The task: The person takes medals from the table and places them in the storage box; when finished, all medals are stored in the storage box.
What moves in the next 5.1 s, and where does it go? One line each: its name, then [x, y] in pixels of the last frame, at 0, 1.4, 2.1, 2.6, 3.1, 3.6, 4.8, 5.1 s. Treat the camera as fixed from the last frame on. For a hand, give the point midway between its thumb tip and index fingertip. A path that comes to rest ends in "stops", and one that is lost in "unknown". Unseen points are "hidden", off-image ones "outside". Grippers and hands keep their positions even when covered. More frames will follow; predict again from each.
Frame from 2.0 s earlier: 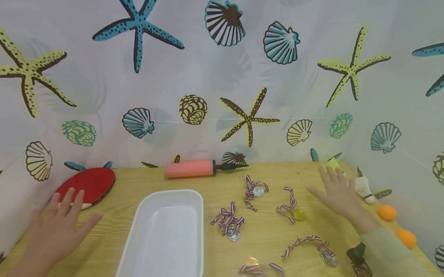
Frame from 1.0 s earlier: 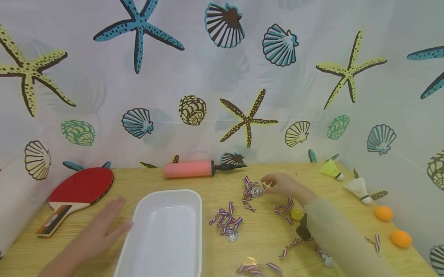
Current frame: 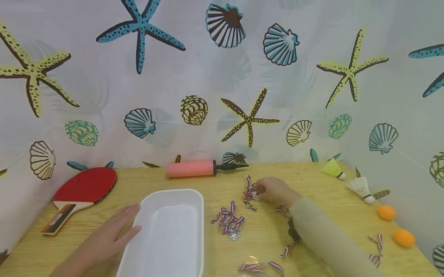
silver medal with striped ribbon: [254, 193] [274, 161] [274, 147] [263, 138] [239, 127] [200, 125] [153, 185] [157, 199]
right hand: [243, 189] [262, 158] [263, 145] [248, 130] [227, 121] [193, 122] [151, 176] [154, 187]

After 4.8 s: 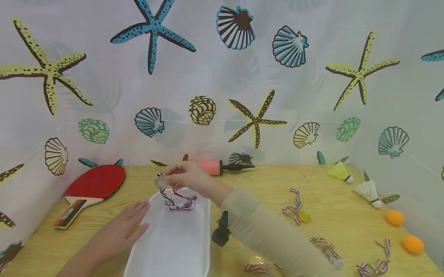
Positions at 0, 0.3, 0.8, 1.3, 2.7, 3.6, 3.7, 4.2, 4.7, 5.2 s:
silver medal with striped ribbon: [162, 183] [166, 197] [176, 211] [178, 221] [168, 213] stops
right hand: [160, 174] [163, 185] [172, 199] [177, 209] [169, 204] [172, 188] [176, 184] [213, 201] [229, 224] [226, 224]

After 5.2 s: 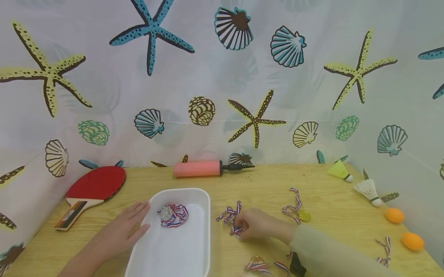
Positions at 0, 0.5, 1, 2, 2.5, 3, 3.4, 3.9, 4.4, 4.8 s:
silver medal with striped ribbon: [237, 230] [240, 234] [245, 230] [256, 192] [258, 177] [257, 163] [253, 157] [246, 152] [226, 155] [207, 163]
right hand: [226, 224] [228, 226] [231, 217] [238, 179] [244, 170] [245, 160] [241, 152] [235, 147] [216, 148] [197, 156]

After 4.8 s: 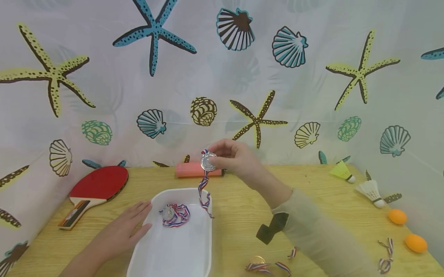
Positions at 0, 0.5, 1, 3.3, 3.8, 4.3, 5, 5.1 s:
silver medal with striped ribbon: [208, 162] [191, 182] [191, 198] [187, 213] [188, 212] [184, 227] stops
right hand: [199, 156] [184, 173] [184, 188] [183, 200] [181, 198] [196, 177] [261, 177] [266, 181]

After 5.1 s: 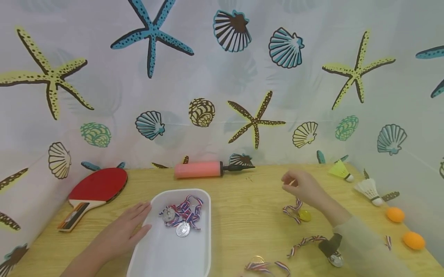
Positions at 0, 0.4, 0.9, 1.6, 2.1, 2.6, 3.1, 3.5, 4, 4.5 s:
gold medal with striped ribbon: [304, 215] [303, 213] [303, 213] [313, 217] [324, 178] [324, 156] [309, 153] [294, 151] [270, 154] [224, 165]
right hand: [265, 181] [283, 204] [285, 209] [294, 204] [304, 171] [307, 154] [292, 147] [277, 145] [256, 148] [216, 158]

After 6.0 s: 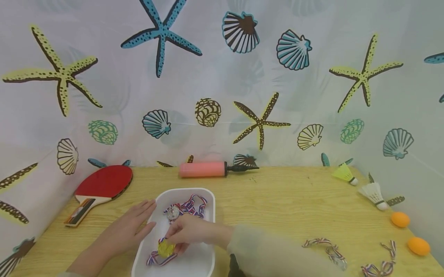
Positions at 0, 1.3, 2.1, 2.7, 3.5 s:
gold medal with striped ribbon: [166, 249] [171, 237] stops
right hand: [161, 232] [170, 224] [168, 218] [207, 199] [244, 245]

